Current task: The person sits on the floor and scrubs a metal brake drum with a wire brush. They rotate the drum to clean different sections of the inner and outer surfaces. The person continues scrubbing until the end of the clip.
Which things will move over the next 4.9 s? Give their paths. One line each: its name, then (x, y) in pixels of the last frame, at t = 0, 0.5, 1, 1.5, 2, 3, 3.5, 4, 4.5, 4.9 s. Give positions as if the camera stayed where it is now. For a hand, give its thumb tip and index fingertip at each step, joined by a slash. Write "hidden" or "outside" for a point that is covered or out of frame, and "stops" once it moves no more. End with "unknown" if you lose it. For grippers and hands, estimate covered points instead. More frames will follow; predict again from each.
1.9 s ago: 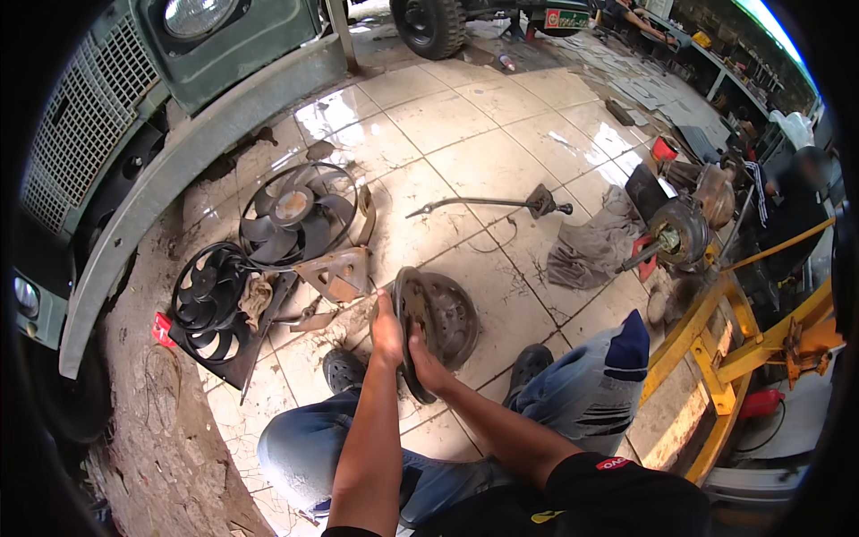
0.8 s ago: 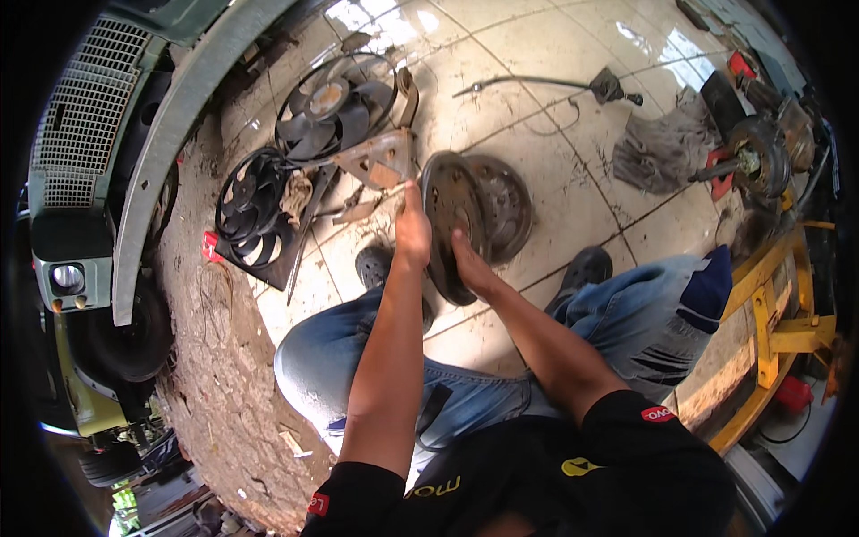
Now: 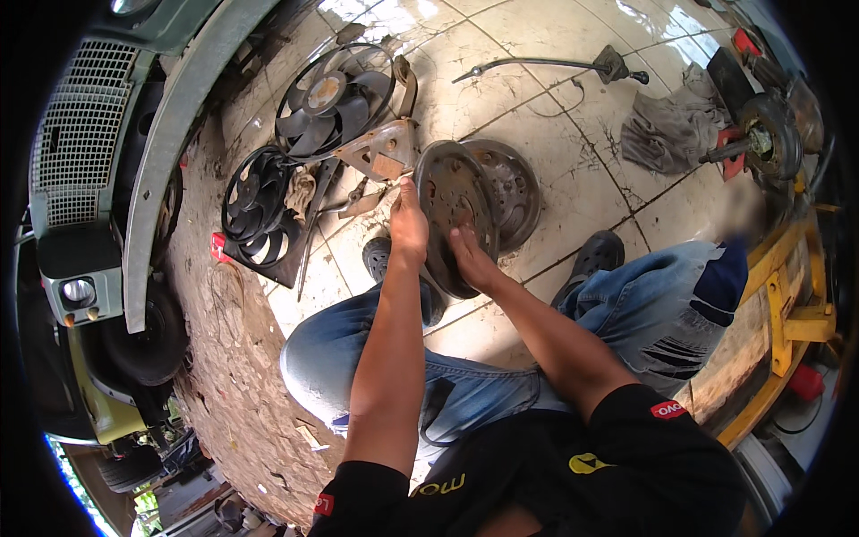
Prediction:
round rusty metal brake plate: (456, 217) (461, 214) (463, 213) (456, 215) (465, 210) (470, 204) (462, 200) (455, 213) (464, 210) (468, 211)
left hand: (400, 177)/(413, 188) (411, 167)/(431, 177) (417, 164)/(437, 174) (410, 166)/(436, 176) (417, 160)/(435, 175) (429, 152)/(454, 164) (422, 159)/(447, 165) (415, 170)/(436, 181) (419, 159)/(445, 176) (426, 159)/(447, 173)
right hand: (449, 229)/(458, 217) (459, 228)/(466, 216) (465, 222)/(462, 213) (458, 225)/(459, 213) (465, 227)/(470, 216) (480, 224)/(471, 221) (480, 222)/(469, 220) (465, 232)/(459, 229) (473, 227)/(467, 231) (480, 212)/(470, 218)

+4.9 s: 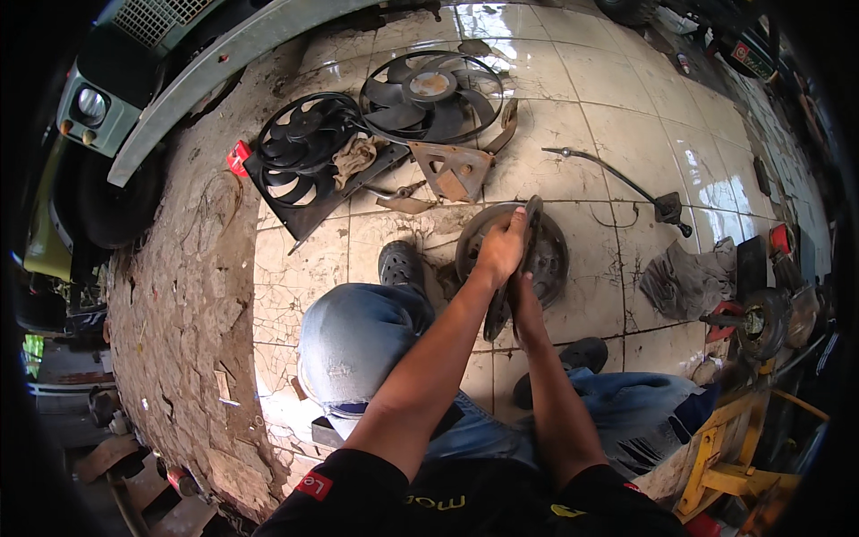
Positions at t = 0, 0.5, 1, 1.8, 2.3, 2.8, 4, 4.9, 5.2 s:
left hand: (519, 208)/(517, 227) (515, 206)/(512, 223) (507, 204)/(513, 219) (503, 200)/(507, 220) (487, 199)/(489, 218) (492, 200)/(495, 220) (511, 206)/(504, 223) (527, 215)/(525, 227) (522, 220)/(519, 226)
right hand: (526, 275)/(507, 273) (507, 286)/(503, 281) (515, 280)/(512, 273) (509, 267)/(501, 258) (488, 275)/(498, 261) (507, 271)/(499, 266) (512, 289)/(509, 276) (520, 267)/(510, 258) (522, 270)/(515, 261)

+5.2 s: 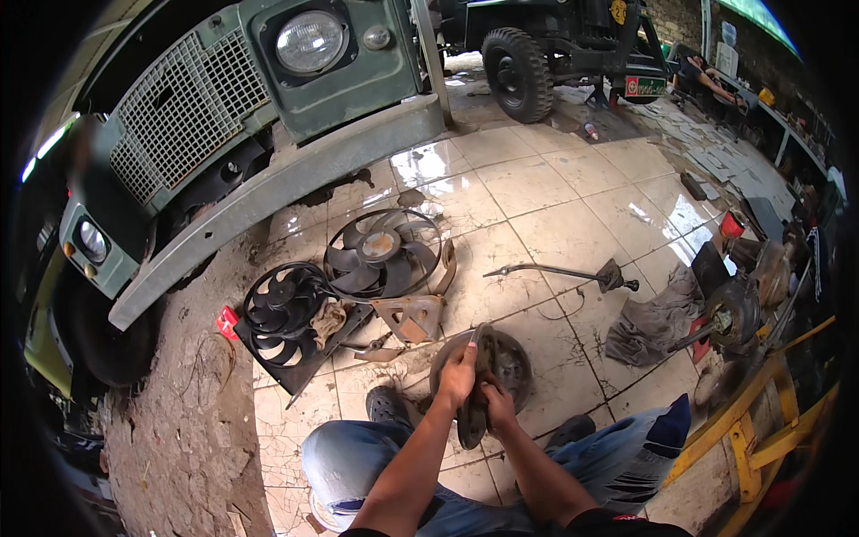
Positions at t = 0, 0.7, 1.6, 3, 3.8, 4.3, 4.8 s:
left hand: (471, 343)/(474, 348) (477, 349)/(471, 353) (491, 349)/(493, 348) (486, 344)/(487, 351) (485, 343)/(488, 350) (489, 343)/(493, 350) (482, 345)/(485, 352)
right hand: (487, 383)/(480, 378) (495, 369)/(475, 374) (492, 366)/(474, 364) (492, 378)/(476, 378) stops

